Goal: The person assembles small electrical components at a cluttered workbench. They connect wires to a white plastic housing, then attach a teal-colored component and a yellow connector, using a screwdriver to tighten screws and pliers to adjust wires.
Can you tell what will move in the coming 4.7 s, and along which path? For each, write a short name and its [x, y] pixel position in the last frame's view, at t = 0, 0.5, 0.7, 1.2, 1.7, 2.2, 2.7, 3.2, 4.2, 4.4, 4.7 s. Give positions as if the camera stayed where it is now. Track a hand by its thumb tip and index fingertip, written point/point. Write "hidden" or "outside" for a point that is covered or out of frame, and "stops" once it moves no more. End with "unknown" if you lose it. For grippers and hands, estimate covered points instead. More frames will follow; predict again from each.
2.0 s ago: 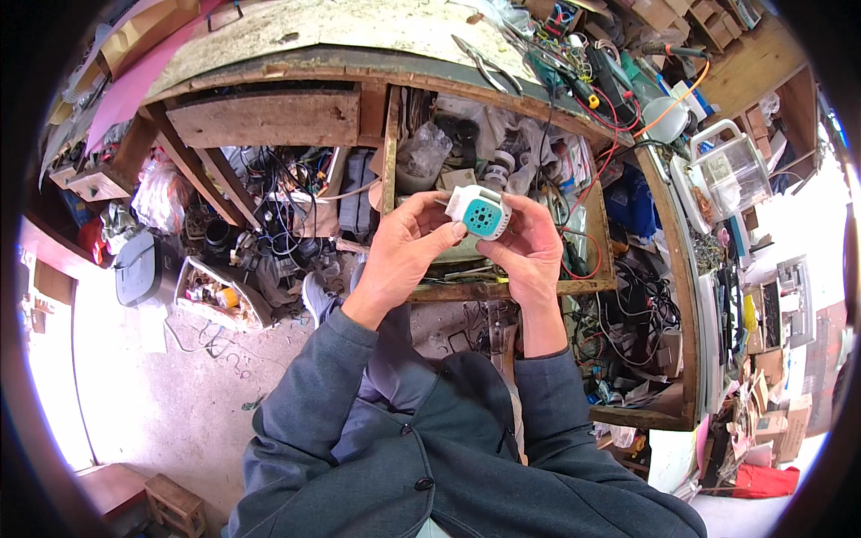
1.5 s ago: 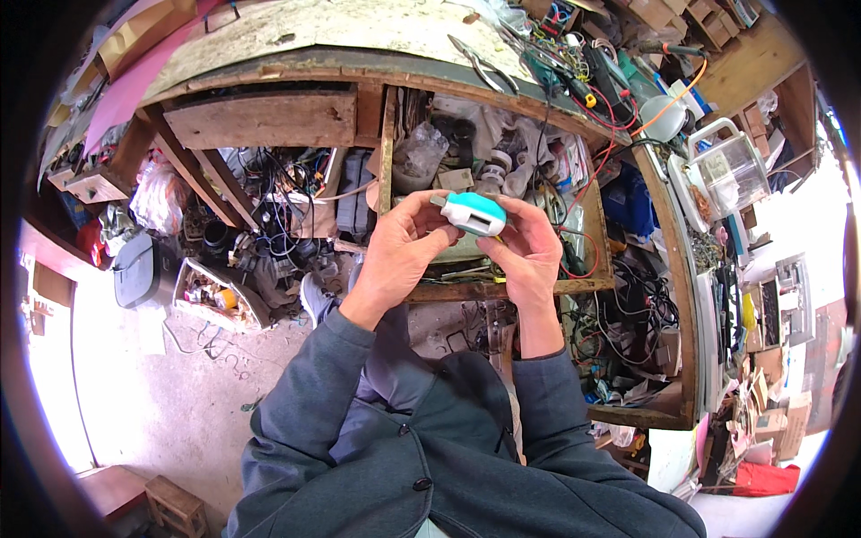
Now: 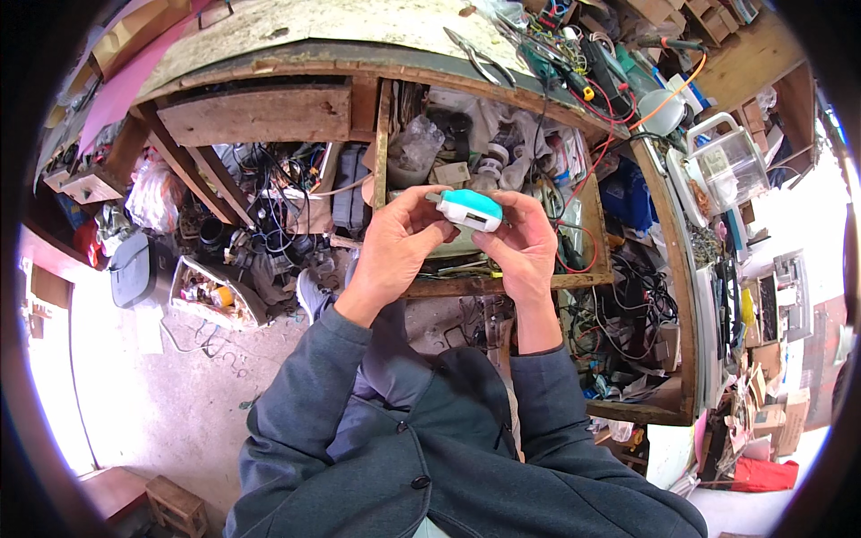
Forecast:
teal and white plastic device: [468, 210] [460, 208] [385, 220] [206, 248] [273, 222] [300, 153] hidden hidden hidden hidden hidden
left hand: [450, 223]/[454, 192] [452, 226]/[454, 195] [465, 227]/[460, 193] [294, 231]/[291, 227] [313, 260]/[315, 261] [352, 207]/[341, 206] [338, 172]/[331, 159] [301, 186]/[299, 176] [287, 174]/[287, 172] stops
right hand: [475, 236]/[495, 196] [479, 239]/[498, 195] [486, 236]/[504, 190] [380, 237]/[376, 218] [346, 218]/[359, 209] [345, 218]/[357, 208] [351, 218]/[362, 208] stops

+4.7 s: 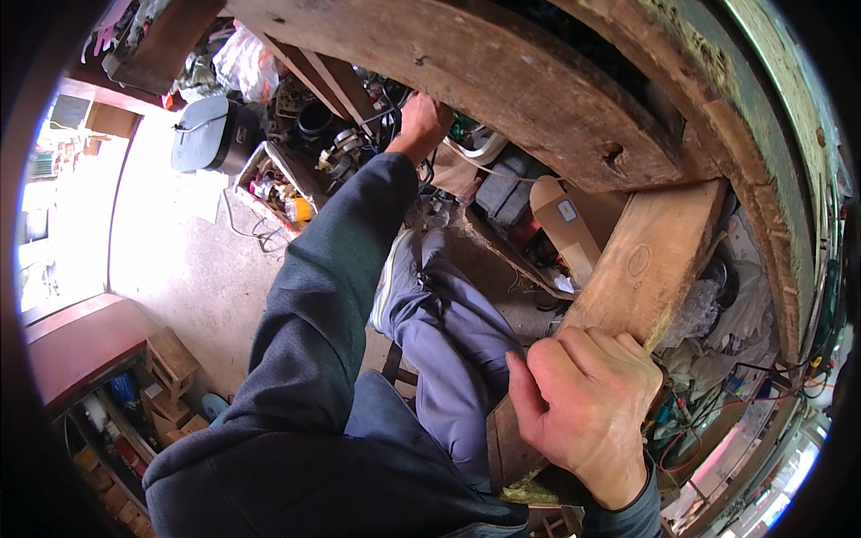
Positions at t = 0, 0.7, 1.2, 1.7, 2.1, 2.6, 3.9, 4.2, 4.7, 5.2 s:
left hand: [446, 100]/[446, 93] [457, 104]/[455, 95] [468, 122]/[459, 110] [468, 137]/[455, 127] [465, 140]/[457, 123] [485, 145]/[480, 141] [372, 340]/[374, 326] [391, 360]/[374, 358] [422, 370]/[420, 354] [376, 330]/[372, 311]
right hand: [533, 360]/[549, 382] [522, 363]/[550, 380] [527, 355]/[550, 378] [526, 355]/[551, 376] [521, 352]/[544, 365] [514, 343]/[541, 350] [535, 316]/[537, 306] [485, 448]/[508, 441] [518, 448]/[535, 449] [493, 454]/[516, 451]

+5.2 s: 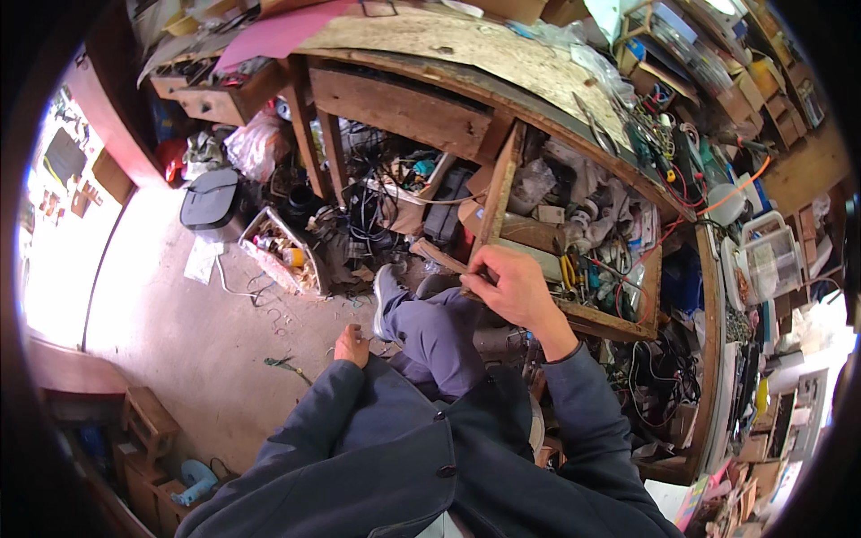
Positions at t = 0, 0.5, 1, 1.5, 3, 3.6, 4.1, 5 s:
test probes with red and black leads: hidden hidden hidden hidden [601, 268] [624, 259] [629, 253] [591, 268]
left hand: [362, 339]/[357, 326] [388, 333]/[386, 320] [393, 340]/[390, 328] [389, 336]/[387, 325] [544, 280]/[543, 263] [538, 287]/[533, 279] [535, 291]/[526, 281] [537, 295]/[523, 288]
right hand: [467, 280]/[480, 272] [470, 283]/[481, 276] [471, 287]/[479, 276] [467, 287]/[475, 274] [611, 284]/[621, 268] [620, 265]/[634, 268] [628, 260]/[634, 259] [590, 281]/[597, 271]

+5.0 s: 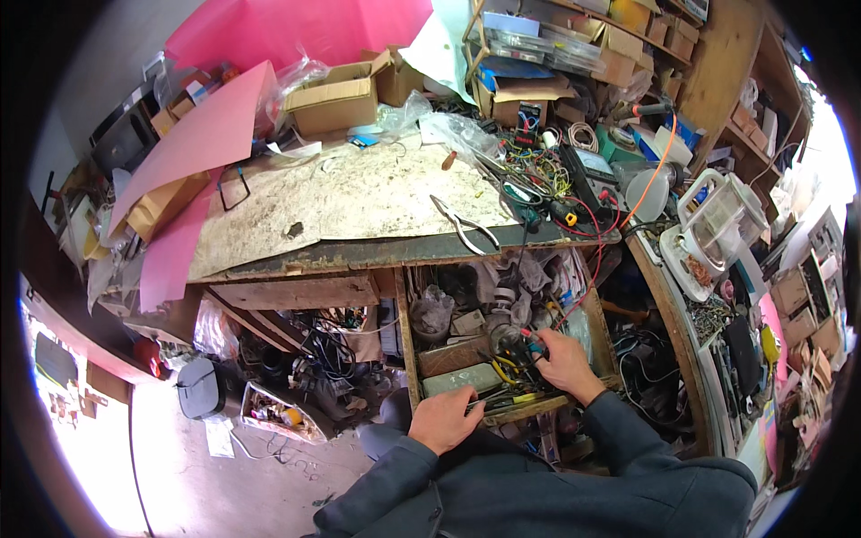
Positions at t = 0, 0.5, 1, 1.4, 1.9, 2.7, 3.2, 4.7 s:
wooden tool drawer: [498, 339] [498, 339] [498, 339] [498, 339] [497, 328] [495, 304] stops
test probes with red and black leads: [533, 342] [515, 351] [501, 358] [518, 362] [530, 394] [520, 349] [503, 332] [519, 309]
left hand: [483, 404]/[470, 401] [477, 406]/[462, 409] [490, 426]/[464, 407] [482, 433]/[450, 430] [488, 432]/[456, 431] [469, 391]/[436, 389] [477, 363]/[438, 356] [475, 350]/[443, 350]
right hand: [536, 354]/[540, 340] [525, 362]/[525, 349] [520, 370]/[517, 357] [529, 371]/[536, 365] [534, 399]/[543, 392] [526, 353]/[532, 348] [508, 340]/[518, 334] [520, 326]/[519, 321]

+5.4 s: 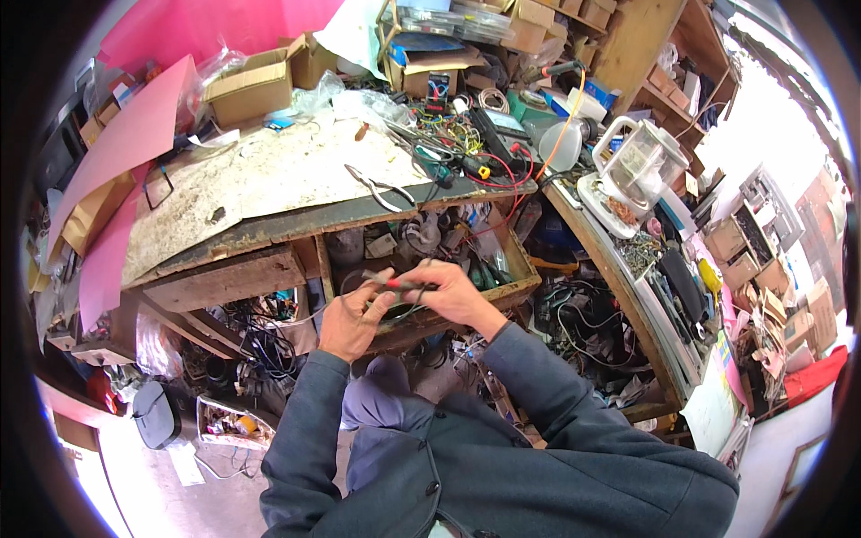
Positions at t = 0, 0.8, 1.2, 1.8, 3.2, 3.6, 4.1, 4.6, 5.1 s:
test probes with red and black leads: [397, 284] [388, 298] [387, 294] [415, 295] [424, 284] stops
small thin yellow screwdriver: hidden hidden hidden hidden [484, 230] [483, 289] hidden hidden hidden
left hand: [391, 296]/[389, 277] [377, 302]/[373, 299] [374, 297]/[371, 287] [401, 309]/[403, 289] [411, 315]/[401, 305] stops
right hand: [405, 299]/[399, 285] [407, 296]/[404, 281] [413, 290]/[409, 279] [436, 283]/[418, 253] [492, 233]/[490, 231] [495, 284]/[495, 279] [462, 230]/[462, 221] [466, 241]/[467, 223] [457, 237]/[458, 223]

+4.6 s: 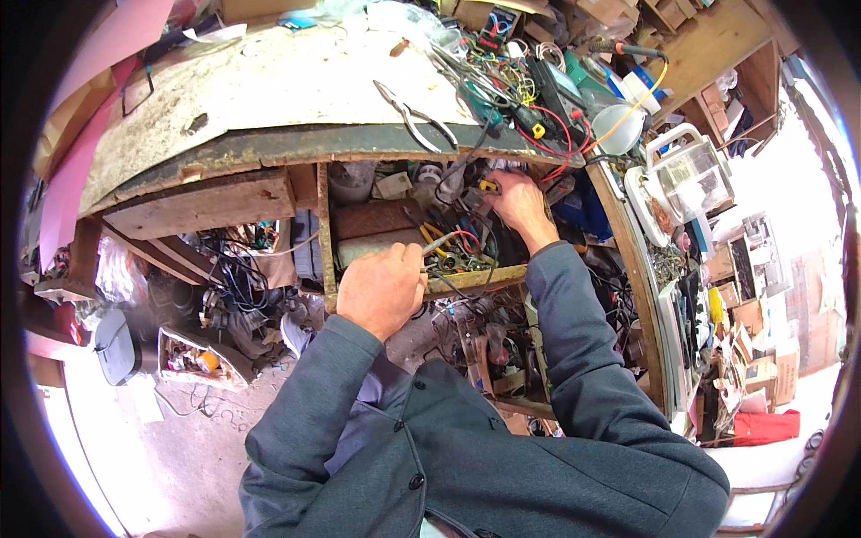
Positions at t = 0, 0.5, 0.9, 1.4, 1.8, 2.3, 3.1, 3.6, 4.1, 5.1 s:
yellow plastic connector: [487, 186] [484, 190] [486, 190] [478, 177] [479, 190] [411, 220] [388, 227] [397, 223] [401, 233] [396, 224]
left hand: [418, 276]/[409, 264] [419, 273]/[409, 264] [418, 267]/[406, 264] [419, 268]/[407, 264] [433, 263]/[427, 236] [401, 230]/[403, 214] [385, 237]/[383, 202] [395, 242]/[392, 207] [402, 250]/[402, 210] [397, 244]/[390, 204]
right hand: [486, 198]/[491, 178] [477, 192]/[481, 176] [488, 187]/[487, 180] [477, 177]/[484, 172] [489, 176]/[479, 183] [429, 215]/[408, 206] [396, 249]/[395, 231] [406, 245]/[407, 229] [408, 239]/[402, 230] [408, 233]/[401, 240]

